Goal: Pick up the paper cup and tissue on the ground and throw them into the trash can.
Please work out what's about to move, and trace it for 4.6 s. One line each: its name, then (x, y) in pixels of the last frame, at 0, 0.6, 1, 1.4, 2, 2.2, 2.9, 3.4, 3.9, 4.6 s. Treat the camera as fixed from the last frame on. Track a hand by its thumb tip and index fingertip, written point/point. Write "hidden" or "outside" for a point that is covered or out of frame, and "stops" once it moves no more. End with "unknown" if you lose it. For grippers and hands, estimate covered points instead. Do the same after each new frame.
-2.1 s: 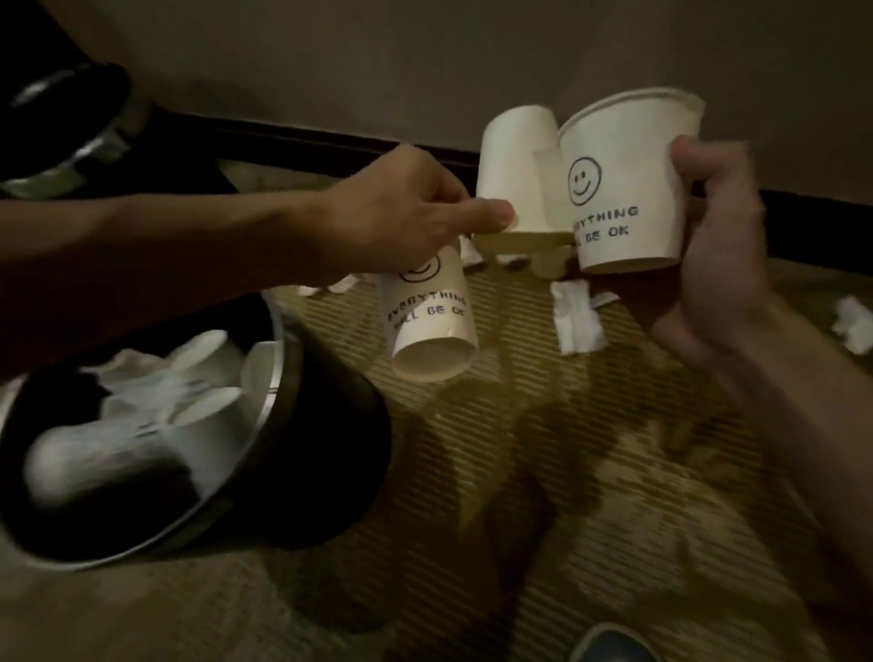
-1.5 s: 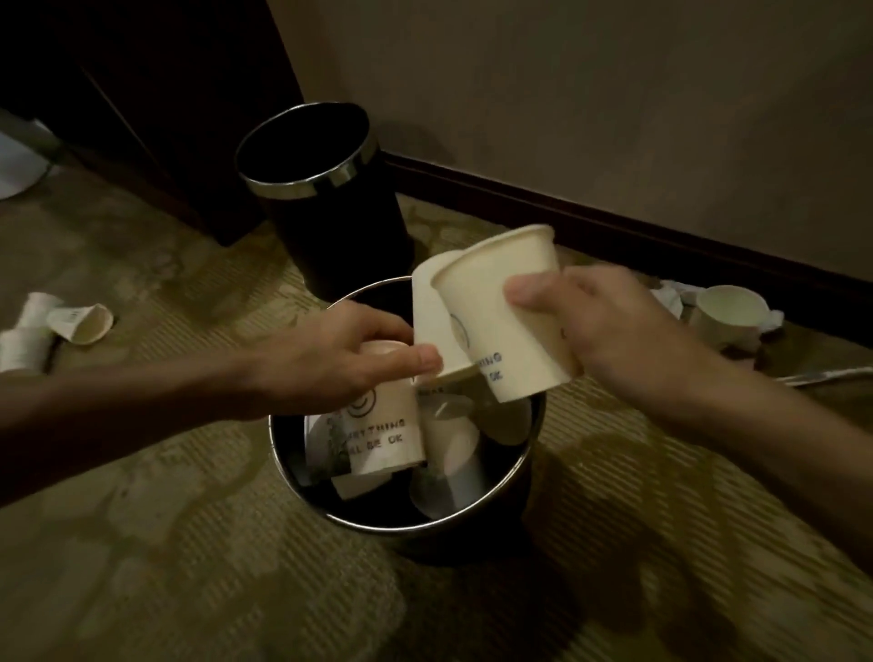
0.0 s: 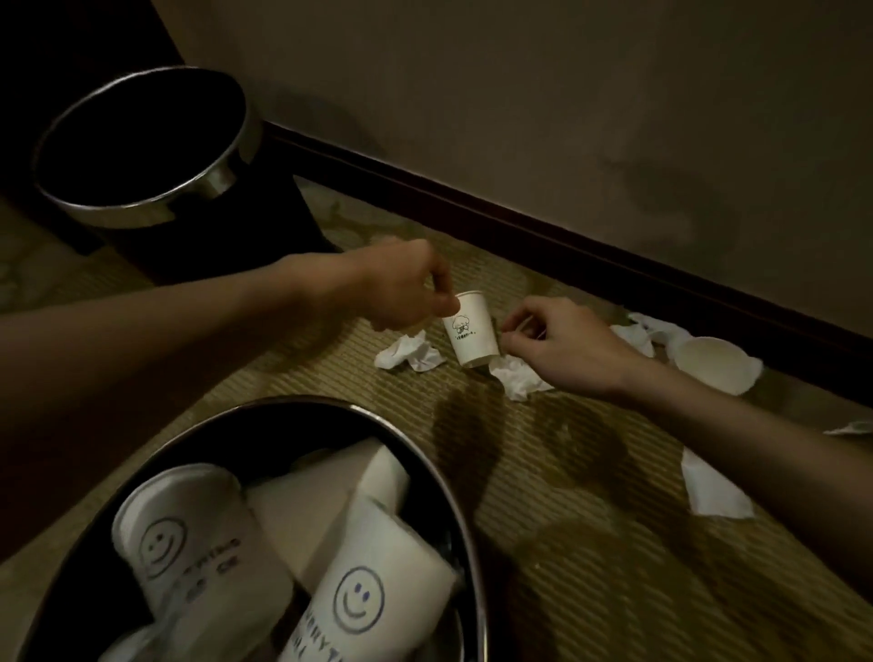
paper cup with cartoon dog: (471, 329) (475, 335) (516, 315) (575, 306) (601, 358) (607, 366) (699, 434) (786, 489) (787, 476) (792, 457)
crumpled white tissue: (409, 352) (409, 352) (409, 352) (448, 361) (542, 374) (556, 374) hidden hidden (669, 464) (734, 486)
crumpled white tissue: (518, 377) (518, 377) (518, 377) (518, 377) (557, 386) (562, 382) hidden hidden hidden hidden
crumpled white tissue: (632, 338) (632, 338) (632, 338) (632, 338) (632, 338) (632, 338) (632, 338) (632, 383) (655, 465) (711, 480)
left hand: (461, 302)/(449, 303) (472, 305)/(469, 317) (440, 322)/(436, 310) (458, 371)/(460, 364) (551, 404)/(554, 389) (562, 382)/(558, 378) (579, 342)/(573, 366) (643, 381)/(642, 365) (691, 457)/(677, 426) (741, 437)/(734, 474)
right hand: (497, 332)/(495, 329) (462, 339)/(488, 313) (502, 308)/(516, 310) (575, 291)/(562, 308) (609, 341)/(577, 358) (620, 348)/(587, 360) (736, 427)/(671, 427) (804, 477)/(760, 480) (817, 470)/(774, 466) (838, 450)/(747, 435)

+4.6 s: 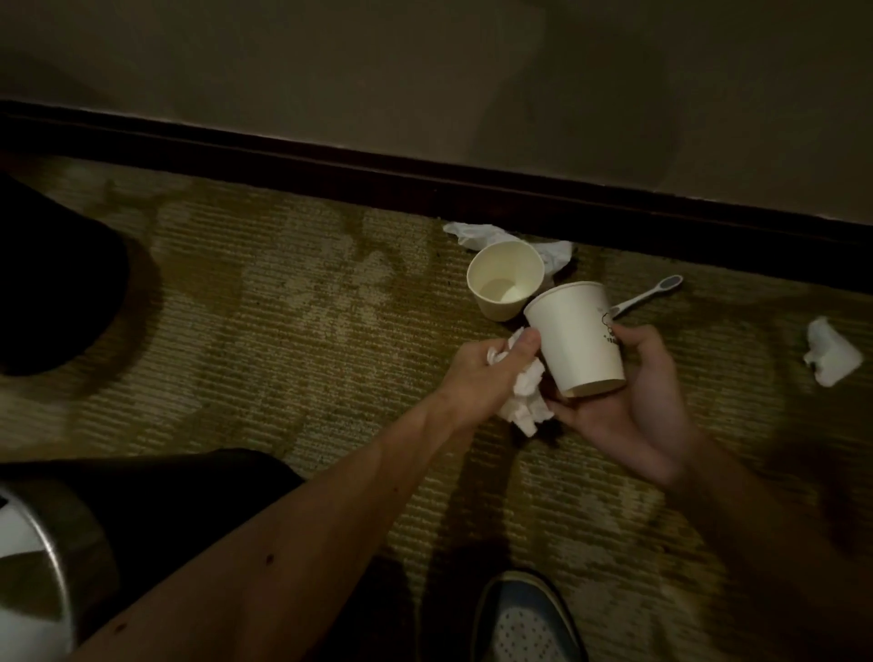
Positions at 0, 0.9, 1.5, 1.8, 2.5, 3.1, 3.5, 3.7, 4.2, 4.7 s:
paper cup with cartoon dog: (576, 340) (594, 290) (589, 269) (485, 245) outside outside outside outside outside outside
crumpled white tissue: (520, 386) (437, 296) (412, 241) (299, 250) outside hidden hidden hidden outside outside
long white tissue: (494, 236) (494, 236) (447, 248) (357, 268) hidden hidden hidden hidden hidden hidden
left hand: (532, 333)/(535, 370) (453, 254)/(464, 227) (436, 198)/(404, 216) (366, 190)/(296, 218) unknown
right hand: (602, 325)/(541, 329) (623, 274)/(550, 292) (627, 250)/(545, 264) (516, 226)/(441, 239) outside outside outside outside (149, 471)/(167, 480) (526, 327)/(522, 290)

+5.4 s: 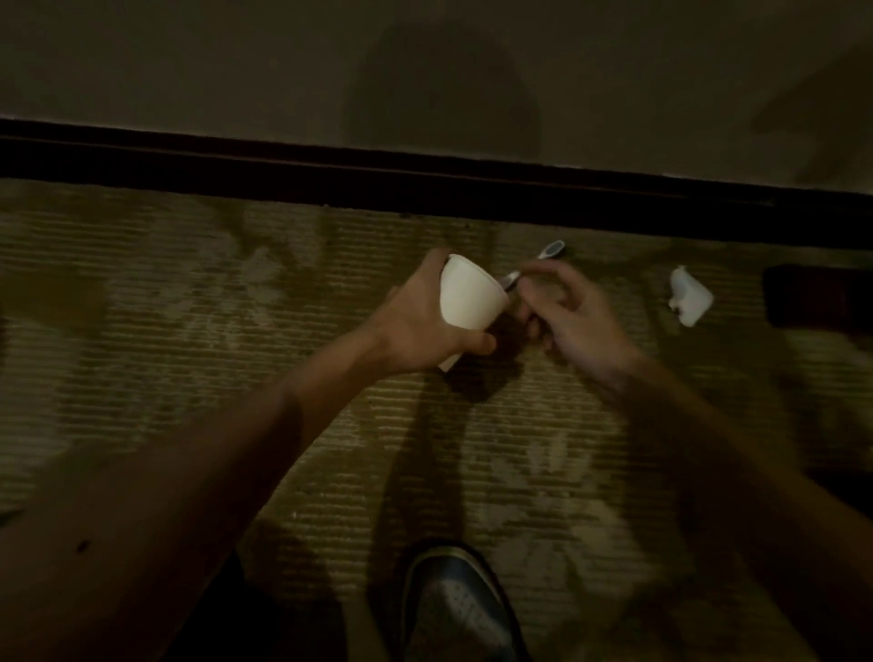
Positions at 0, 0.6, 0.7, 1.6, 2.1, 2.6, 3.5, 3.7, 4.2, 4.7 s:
white paper cup with line drawing: (467, 300) (472, 314) (461, 305) (382, 282) (137, 273) hidden hidden outside outside outside
small white tissue wad: (689, 296) (657, 293) (605, 291) hidden hidden hidden hidden hidden hidden hidden
white toothbrush: (524, 270) (524, 270) (524, 270) (503, 279) (364, 220) outside outside outside hidden hidden
left hand: (496, 340)/(461, 261) (512, 302)/(490, 309) (496, 288)/(485, 305) (413, 252)/(405, 288) (131, 265)/(195, 288) unknown
right hand: (518, 283)/(512, 274) (644, 292)/(655, 276) (600, 291)/(613, 277) (479, 270)/(492, 303) (282, 249)/(259, 282) unknown

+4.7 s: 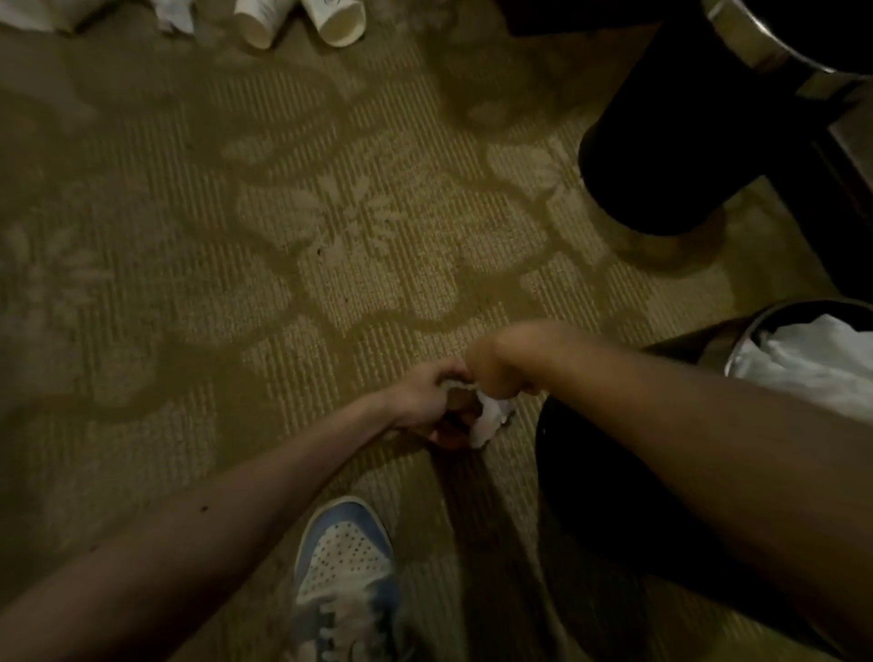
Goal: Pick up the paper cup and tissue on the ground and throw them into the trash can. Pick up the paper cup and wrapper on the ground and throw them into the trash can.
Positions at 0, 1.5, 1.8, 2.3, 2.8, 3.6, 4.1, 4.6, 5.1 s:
small twisted white tissue: (488, 418) outside outside hidden hidden hidden hidden hidden hidden
smiley paper cup: (262, 19) (262, 19) (262, 19) (262, 19) (262, 19) (262, 19) (262, 19) (249, 35) (209, 35)
left hand: (473, 402)/(479, 389) outside outside unknown
right hand: (493, 398)/(490, 388) outside outside unknown

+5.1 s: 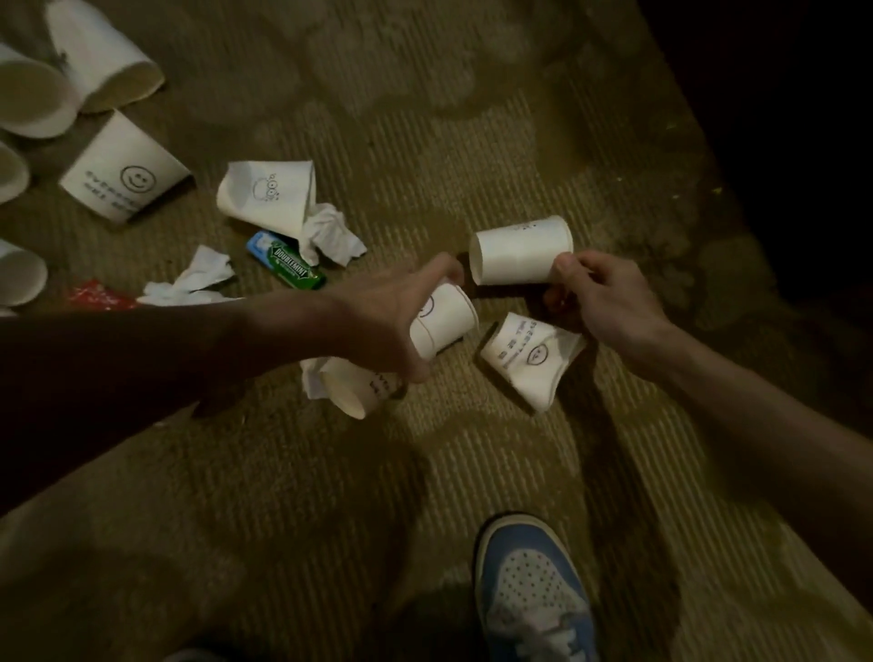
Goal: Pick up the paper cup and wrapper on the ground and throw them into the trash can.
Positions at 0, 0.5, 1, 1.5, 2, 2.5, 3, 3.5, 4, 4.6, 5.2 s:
smiley paper cup: (366, 382) (445, 303) (676, 357) (776, 384) outside outside hidden hidden hidden hidden hidden
smiley paper cup: (439, 319) (510, 218) (834, 305) outside hidden outside hidden hidden hidden hidden hidden
white paper cup: (522, 252) (551, 167) outside outside hidden hidden hidden hidden hidden hidden hidden
dented smiley paper cup: (532, 359) (532, 359) (532, 359) (532, 359) (532, 359) (532, 359) (532, 359) (532, 359) (555, 348) (512, 296) (424, 352)
left hand: (423, 381)/(460, 285) (493, 283)/(491, 172) (765, 345)/(766, 263) outside/(838, 346) outside outside outside outside (510, 373)/(567, 315) (562, 322)/(525, 326) (328, 363)/(307, 305)
right hand: (559, 255)/(544, 267) (586, 202)/(555, 210) outside outside unknown

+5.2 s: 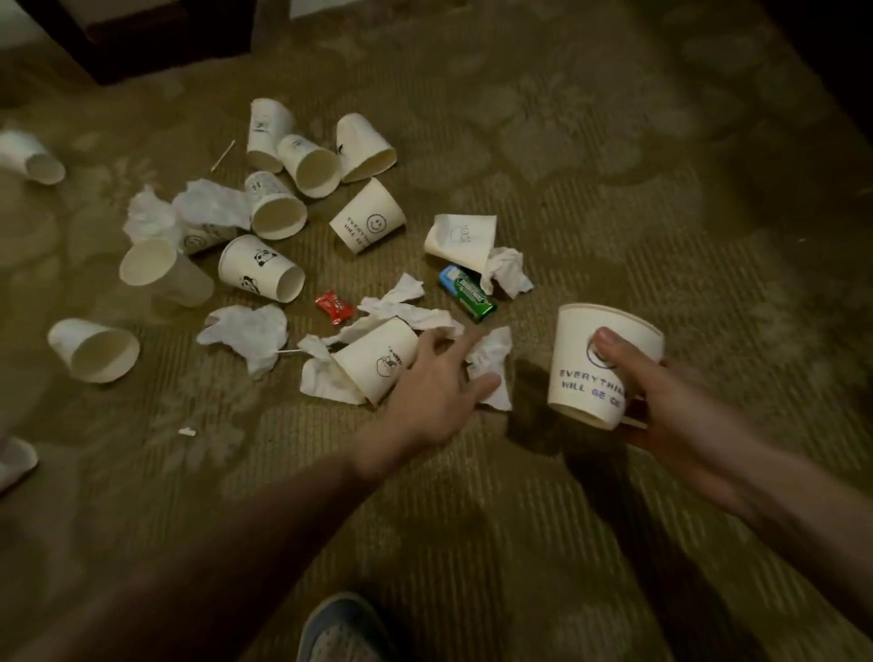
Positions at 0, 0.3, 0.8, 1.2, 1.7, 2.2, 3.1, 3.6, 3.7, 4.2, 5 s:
dented smiley paper cup: (603, 364) (570, 376) (584, 368) (596, 375) (580, 377) (570, 375) (548, 380) (536, 378) (536, 378) (540, 381) (546, 384)
white tissue strip: (491, 363) (494, 371) hidden hidden hidden (400, 294) (428, 305) (391, 308) (406, 307) (394, 312) hidden
crumpled white tissue: (506, 272) (506, 272) (506, 272) (514, 278) (512, 267) (415, 283) hidden hidden hidden hidden hidden
left hand: (498, 374)/(484, 325) (502, 383)/(495, 356) (484, 299)/(496, 291) (517, 292)/(505, 276) (504, 268)/(491, 269) (408, 256)/(396, 258) (431, 237)/(412, 271) (428, 248)/(407, 243) (440, 291)/(424, 263) (427, 298)/(400, 303) (480, 320)/(479, 275)
right hand: (601, 342)/(581, 343) (566, 354)/(553, 354) (584, 343)/(561, 349) (593, 349)/(568, 356) (577, 349)/(552, 360) (572, 350)/(548, 355) (548, 355)/(525, 363) (536, 355)/(516, 365) (534, 354)/(513, 363) (538, 354)/(514, 367) (542, 356)/(520, 363)

